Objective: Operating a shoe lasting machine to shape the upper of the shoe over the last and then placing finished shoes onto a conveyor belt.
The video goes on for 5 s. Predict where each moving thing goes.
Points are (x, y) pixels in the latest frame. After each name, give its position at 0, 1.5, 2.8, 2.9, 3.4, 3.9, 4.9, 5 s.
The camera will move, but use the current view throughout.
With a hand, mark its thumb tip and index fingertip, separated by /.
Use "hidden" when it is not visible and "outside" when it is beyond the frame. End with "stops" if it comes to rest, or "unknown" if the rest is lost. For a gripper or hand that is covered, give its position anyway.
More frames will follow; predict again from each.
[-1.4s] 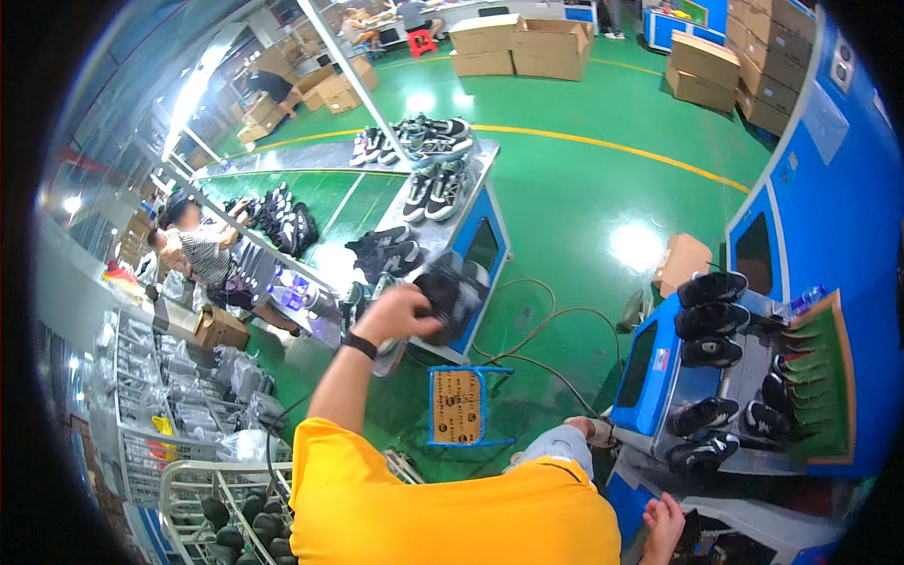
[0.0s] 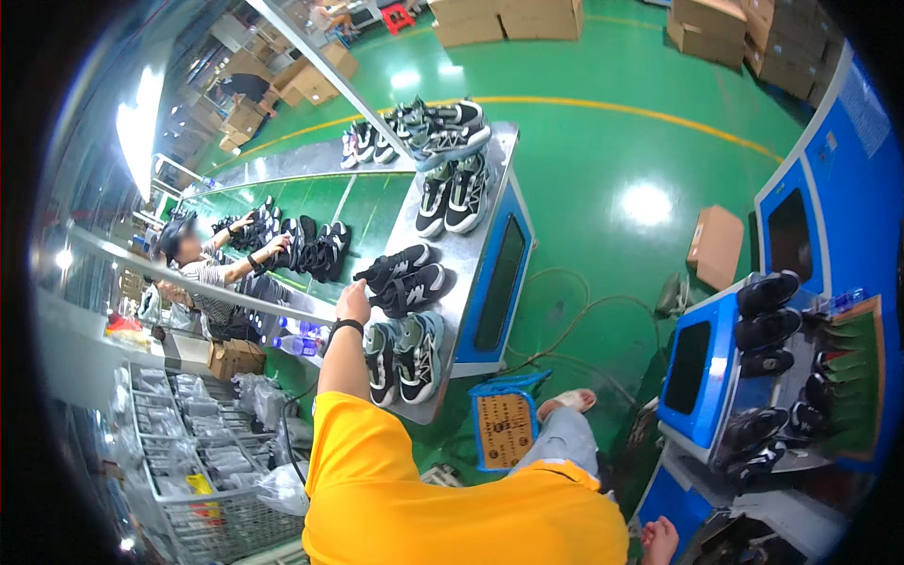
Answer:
black sneaker with grey trim: (398, 264) (687, 474) (751, 392) (752, 391) (763, 395) stops
black sneaker with grey trim: (411, 290) (684, 506) (749, 512) (751, 508) (780, 439) (766, 444) stops
black sneaker with grey trim: (766, 363) (766, 363) (766, 363) (766, 363) (766, 363) (775, 371) (753, 424) (763, 430)
left hand: (362, 295)/(366, 282) (657, 484)/(659, 459) (712, 403)/(714, 395) (713, 402)/(714, 395) (736, 359)/(746, 375) (772, 342)/(787, 364) (746, 413)/(740, 428) (766, 407)/(757, 432)
right hand: (640, 520)/(644, 511) (681, 500)/(690, 480) (736, 522)/(734, 508) (736, 520)/(735, 506) (748, 469)/(755, 462) (734, 474)/(742, 471) (739, 473)/(744, 475) (738, 479)/(740, 478)

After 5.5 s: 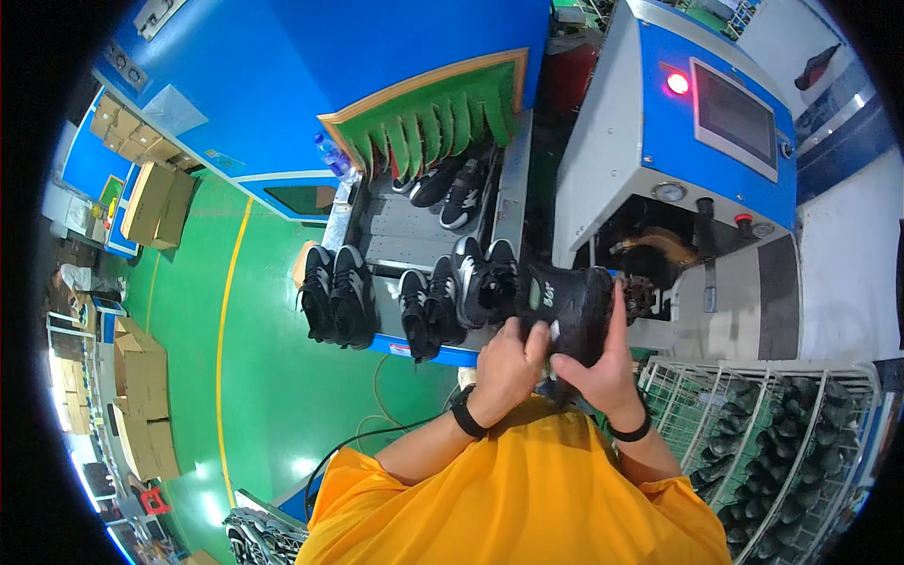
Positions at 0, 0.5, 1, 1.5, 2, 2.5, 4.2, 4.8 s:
black sneaker with grey trim: (470, 280) (470, 280) (470, 280) (470, 280) (470, 280) (470, 280) (470, 280) (450, 316)
black sneaker with grey trim: (565, 311) (662, 348) (650, 293) (660, 280) (611, 388) (561, 367) (358, 337) (359, 381)
dark green shoe last: hidden hidden hidden hidden (638, 297) (683, 386) hidden hidden
left hand: (542, 330)/(527, 332) (620, 355)/(610, 366) (600, 356)/(591, 360) (593, 342)/(585, 354) (610, 350)/(621, 370) (567, 343)/(567, 352) (364, 388)/(346, 378) (395, 413)/(383, 378)
right hand: (565, 361)/(613, 285) (673, 352)/(683, 313) (641, 292)/(664, 255) (643, 287)/(674, 255) (621, 387)/(642, 353) (687, 413)/(684, 394) (527, 366)/(532, 332) (485, 372)/(498, 364)

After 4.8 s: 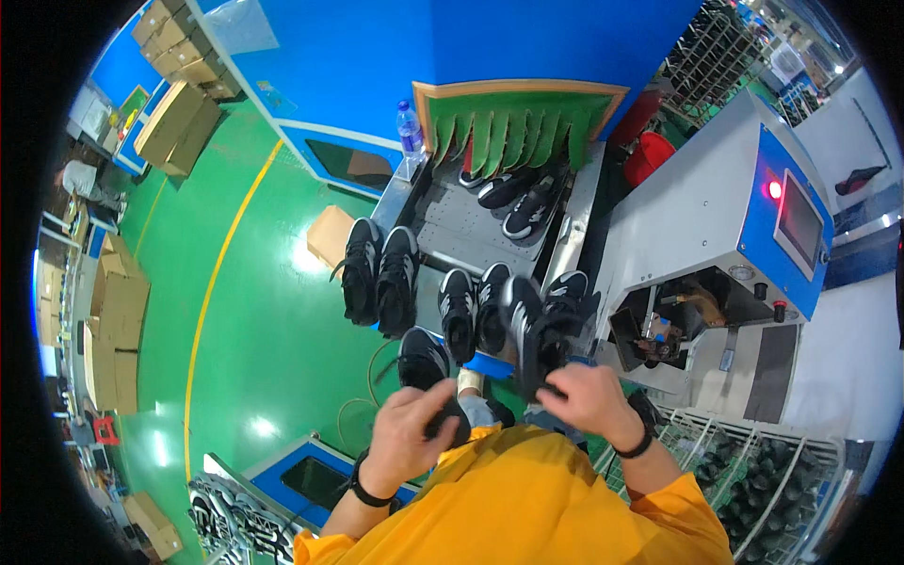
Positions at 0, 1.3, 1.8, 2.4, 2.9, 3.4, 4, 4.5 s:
black sneaker with grey trim: (507, 186) (507, 186) (507, 186) (507, 186) (496, 210) (484, 200) (643, 390) (678, 410)
left hand: (456, 420)/(457, 383) outside (360, 480)/(357, 477) (473, 253)/(470, 242) (492, 207)/(481, 183) (484, 226)/(455, 206) (617, 419)/(616, 376) (639, 421)/(624, 431)
right hand: (546, 392)/(560, 387) (585, 400)/(583, 387) (605, 411)/(604, 396) (704, 259)/(734, 239) (711, 304)/(753, 291) (708, 285)/(742, 265) (646, 396)/(629, 371) (677, 408)/(690, 380)

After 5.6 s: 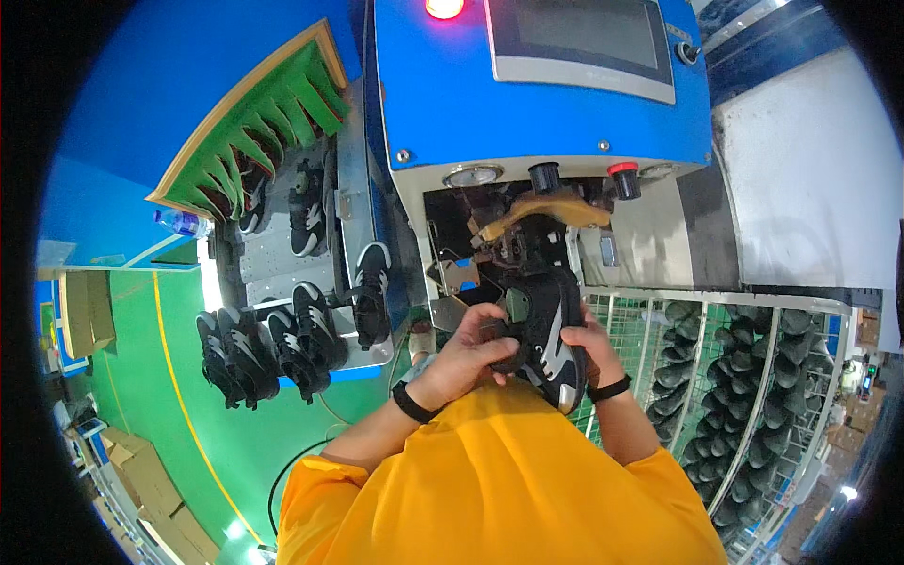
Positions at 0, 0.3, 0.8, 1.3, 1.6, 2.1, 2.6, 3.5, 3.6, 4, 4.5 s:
black sneaker with grey trim: (551, 336) (559, 349) (569, 304) (536, 259) (538, 261) (548, 361) (437, 385) (605, 454) (615, 456) (636, 471) (636, 458)
dark green shoe last: (517, 308) (535, 327) (536, 276) (540, 273) (542, 271) (545, 268) (537, 289) (606, 481) (608, 495) outside hidden
left hand: (512, 335)/(513, 324) (541, 400)/(533, 386) (524, 342)/(523, 333) (506, 301)/(510, 299) (483, 313)/(492, 321) (531, 322)/(544, 352) (454, 387)/(445, 370) (559, 419)/(565, 394) (570, 421)/(575, 395) (611, 426)/(606, 403) (596, 425)/(589, 404)
right hand: (565, 326)/(559, 284) (576, 336)/(556, 313) (564, 298)/(591, 246) (530, 244)/(547, 201) (535, 243)/(560, 202) (552, 370)/(561, 337) (531, 315)/(533, 291) (603, 498)/(599, 485) (602, 515)/(600, 501) outside outside

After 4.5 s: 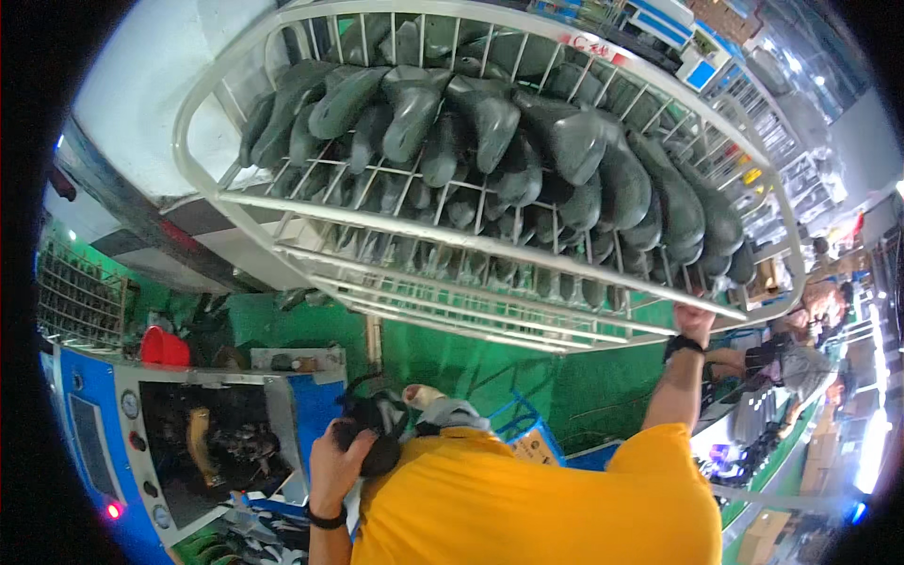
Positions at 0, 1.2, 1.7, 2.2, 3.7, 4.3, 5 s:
black sneaker with grey trim: (373, 428) (327, 512) (337, 524) (349, 508) outside outside (360, 564)
left hand: (364, 436)/(353, 430) (332, 500)/(330, 503) (336, 534)/(325, 520) outside outside outside outside
right hand: (708, 279)/(694, 266) (302, 494)/(291, 487) (322, 506)/(316, 501) (309, 485)/(297, 482) outside outside outside

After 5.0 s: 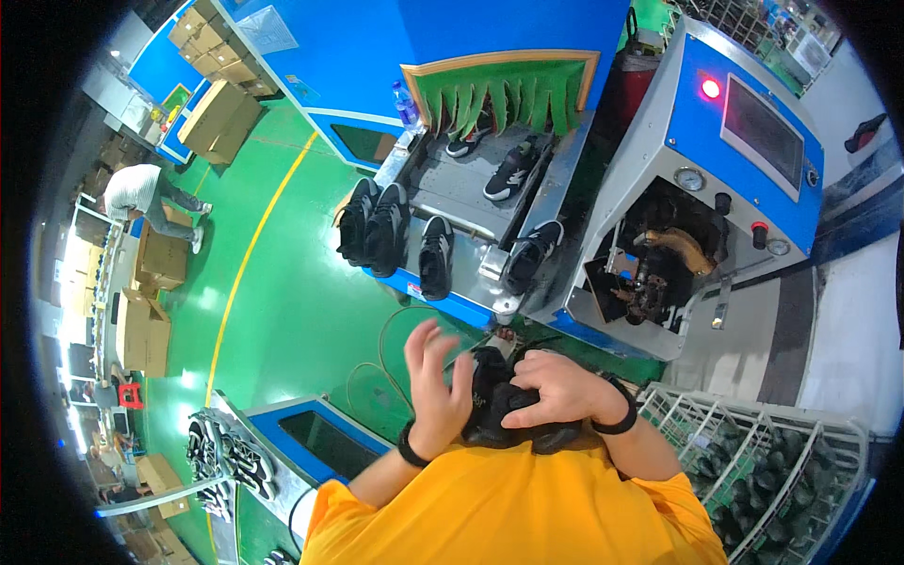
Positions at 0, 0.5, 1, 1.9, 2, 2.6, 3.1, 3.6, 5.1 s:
black sneaker with grey trim: (487, 395) (461, 427) (353, 434) hidden hidden hidden hidden hidden hidden
black sneaker with white trim: (533, 256) (533, 256) (533, 256) (533, 256) (533, 256) (520, 262) (461, 245) (469, 248) (469, 248)
black sneaker with grey trim: (548, 405) (507, 408) (391, 418) hidden hidden hidden hidden hidden hidden
black sneaker with grey trim: (514, 168) (514, 168) (514, 168) (514, 168) (514, 168) (514, 168) (514, 168) (515, 164) (682, 361)
left hand: (472, 349)/(465, 329) (480, 403)/(484, 371) (400, 457)/(384, 446) (320, 439)/(323, 441) (367, 383)/(365, 379) (509, 307)/(502, 303) (477, 294)/(455, 298) (522, 186)/(507, 174) (622, 396)/(636, 385)
right hand: (511, 422)/(530, 394) (488, 352)/(492, 363) (533, 318)/(537, 325) (589, 305)/(590, 309) (616, 274)/(618, 274) (665, 178)/(700, 152) (668, 181)/(705, 165) (660, 189)/(698, 175) (687, 374)/(673, 344)

